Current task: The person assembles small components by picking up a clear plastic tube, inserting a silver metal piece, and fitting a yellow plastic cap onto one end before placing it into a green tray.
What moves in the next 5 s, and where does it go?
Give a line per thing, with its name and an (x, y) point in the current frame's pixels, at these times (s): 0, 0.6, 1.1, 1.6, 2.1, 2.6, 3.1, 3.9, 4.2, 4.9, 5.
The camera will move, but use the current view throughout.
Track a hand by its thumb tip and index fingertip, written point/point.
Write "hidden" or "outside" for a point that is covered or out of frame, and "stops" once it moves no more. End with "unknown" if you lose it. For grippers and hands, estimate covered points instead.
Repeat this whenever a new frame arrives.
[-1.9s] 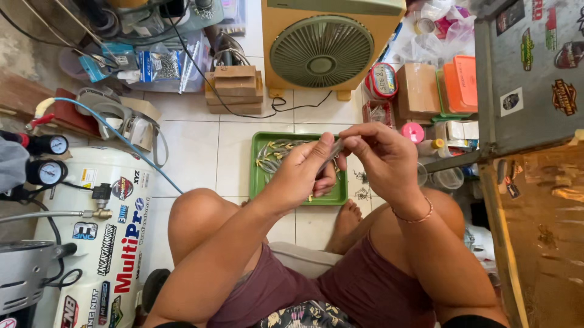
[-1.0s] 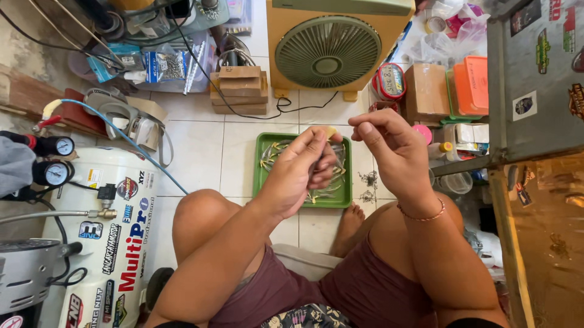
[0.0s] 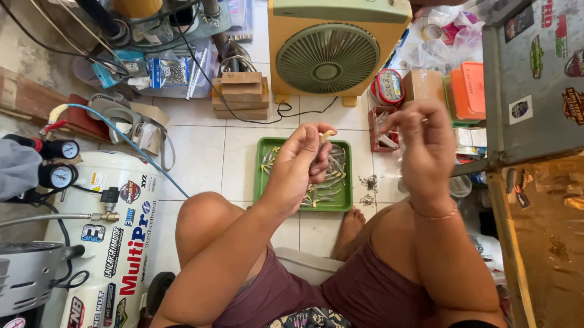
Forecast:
clear plastic lure body with yellow tip: (324, 140) (322, 138) (321, 136) (317, 128) (321, 129) (329, 124) (330, 133) (345, 136) (340, 142) (336, 150) (338, 149)
small metal hook: hidden hidden hidden hidden hidden hidden hidden hidden (380, 109) (342, 144) (344, 143)
left hand: (315, 131)/(331, 135) (319, 137)/(325, 149) (317, 126)/(330, 134) (312, 125)/(321, 123) (317, 126)/(324, 123) (328, 124)/(334, 127) (330, 129)/(336, 132) (344, 126)/(359, 132) (338, 135)/(348, 135) (332, 145)/(338, 148) (335, 145)/(340, 149)
right hand: (413, 115)/(402, 120) (526, 164)/(568, 139) (377, 201)/(375, 194) (382, 182)/(378, 176) (371, 182)/(371, 181) (360, 191)/(356, 190) (364, 203)/(356, 190) (403, 122)/(400, 116) (386, 120)/(385, 110) (344, 146)/(344, 146) (345, 145)/(347, 145)

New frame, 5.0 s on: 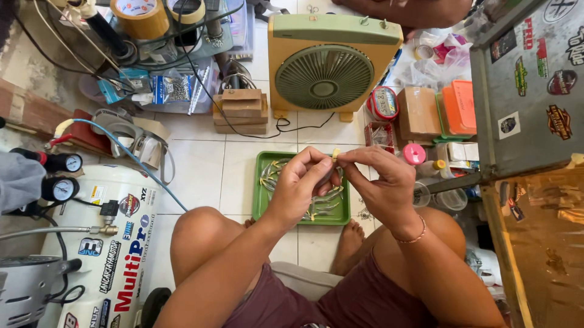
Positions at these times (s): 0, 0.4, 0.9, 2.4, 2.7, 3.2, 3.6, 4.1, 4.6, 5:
clear plastic lure body with yellow tip: (332, 163) (333, 160) (337, 161) (380, 145) (376, 142) (388, 146) (362, 161) hidden hidden hidden
clear plastic lure body with yellow tip: hidden hidden hidden hidden hidden (326, 137) (367, 127) (316, 138) (311, 140) (307, 141)
left hand: (329, 160)/(334, 164) (331, 157)/(333, 166) (336, 161)/(332, 169) (298, 209)/(294, 196) (295, 207)/(294, 206) (322, 151)/(318, 149) (355, 148)/(354, 140) (314, 138)/(316, 130) (304, 137)/(306, 129) (299, 137)/(302, 130)
right hand: (339, 160)/(340, 160) (343, 160)/(342, 160) (348, 158)/(348, 155) (388, 134)/(386, 129) (383, 133)/(378, 129) (390, 131)/(389, 126) (367, 142)/(367, 136) (347, 151)/(346, 149) (336, 156)/(335, 153) (335, 157)/(334, 154)

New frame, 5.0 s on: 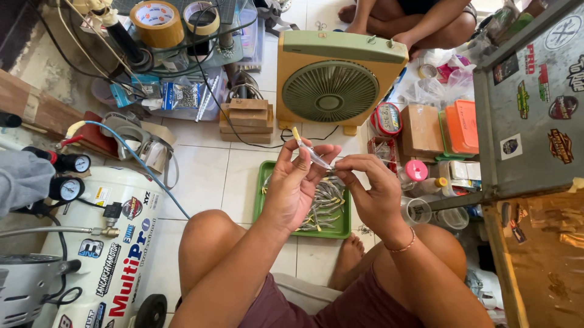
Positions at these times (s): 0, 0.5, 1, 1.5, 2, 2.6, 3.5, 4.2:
clear plastic lure body with yellow tip: (312, 153) (312, 154) (315, 159) (294, 155) hidden hidden (300, 147) (314, 158)
left hand: (304, 149)/(308, 142) (305, 151)/(308, 144) (310, 155)/(314, 150) (296, 153)/(308, 157) (293, 157)/(300, 162) (298, 162)/(300, 163) (305, 152)/(306, 151) (316, 165)/(321, 161)
right hand: (339, 170)/(338, 167) (336, 171)/(335, 169) (325, 179)/(325, 175) (312, 197)/(312, 184) (481, 151)/(476, 146) (372, 212)/(373, 213) (371, 213)/(371, 213) (386, 180)/(384, 175)

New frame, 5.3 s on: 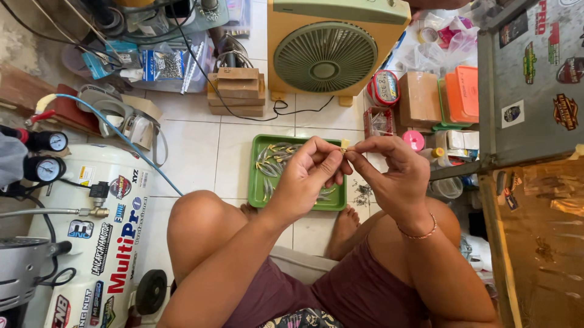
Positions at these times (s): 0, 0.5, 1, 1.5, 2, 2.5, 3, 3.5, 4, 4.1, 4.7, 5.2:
clear plastic lure body with yellow tip: hidden hidden hidden hidden hidden (374, 167) (382, 154) (394, 151) (377, 165) (367, 168) hidden hidden
clear plastic lure body with yellow tip: (342, 151) (339, 154) (340, 154) (341, 155) (340, 154) (382, 144) (396, 134) (407, 131) (383, 147) (376, 151) (334, 163) (328, 166)
clear plastic lure body with yellow tip: hidden hidden hidden hidden hidden hidden hidden (306, 157) (344, 146) (337, 152) (321, 136) (320, 149)
left hand: (337, 154)/(342, 153) (335, 152)/(335, 162) (338, 154)/(335, 163) (340, 157)/(338, 164) (339, 157)/(342, 155) (322, 133)/(317, 131) (291, 203)/(290, 190) (314, 155)/(314, 157) (369, 150)/(355, 134) (361, 155)/(347, 140) (338, 143)/(335, 136) (317, 138)/(323, 139)
right hand: (347, 154)/(359, 146) (345, 157)/(358, 160) (348, 154)/(363, 155) (349, 152)/(366, 153) (346, 149)/(342, 142) (391, 129)/(393, 120) (407, 126)/(402, 118) (414, 117)/(415, 108) (380, 138)/(385, 126) (372, 144)/(374, 134) (335, 163)/(331, 143) (327, 164)/(322, 163)

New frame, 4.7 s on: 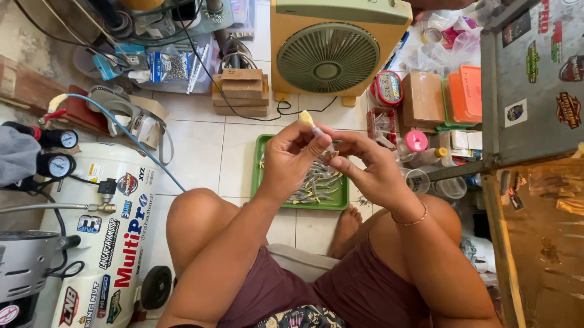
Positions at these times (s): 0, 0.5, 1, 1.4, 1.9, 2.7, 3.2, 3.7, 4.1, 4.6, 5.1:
clear plastic lure body with yellow tip: (328, 157) (323, 160) (318, 162) (314, 164) (319, 156) hidden hidden hidden hidden hidden hidden
clear plastic lure body with yellow tip: (316, 130) (315, 144) (312, 148) (313, 136) (302, 130) (304, 131) (296, 119) (306, 116) (313, 117) stops
left hand: (332, 137)/(330, 130) (312, 133)/(318, 134) (304, 125)/(314, 126) (313, 127)/(324, 125) (291, 118)/(309, 121) (300, 129)/(312, 136) (296, 122)/(304, 132) (309, 119)/(316, 124) (314, 122)/(321, 128) (310, 125)/(318, 132) (315, 121)/(320, 125)
right hand: (330, 157)/(326, 138) (323, 158)/(317, 157) (319, 161)/(315, 161) (314, 171)/(315, 150) (318, 168)/(323, 144) (442, 121)/(442, 119) (372, 170)/(373, 170) (359, 180)/(358, 180) (378, 167)/(380, 167) (368, 190)/(367, 189) (374, 180)/(373, 181)

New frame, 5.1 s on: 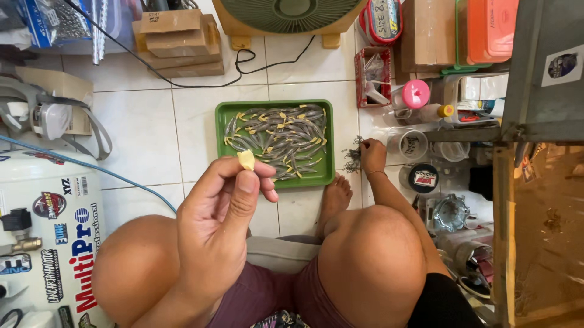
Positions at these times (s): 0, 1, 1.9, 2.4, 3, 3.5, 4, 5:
clear plastic lure body with yellow tip: (246, 164) (266, 227) (280, 240) (284, 235) (287, 243) (285, 221) (295, 218) (356, 220)
small metal hook: hidden (368, 182) (289, 231) (289, 242) (292, 256) hidden hidden hidden
left hand: (249, 179)/(263, 173) (259, 224)/(279, 216) (270, 247)/(279, 243) (282, 235)/(283, 237) (290, 234)/(287, 237) (277, 222)/(283, 223) (296, 223)/(300, 206) (263, 157)/(254, 155)
right hand: (362, 144)/(361, 144) (374, 179)/(370, 174) (294, 231)/(295, 234) (293, 239)/(294, 252) (302, 251)/(300, 271) (299, 216)/(297, 209) (313, 220)/(311, 214) (379, 214)/(374, 201)

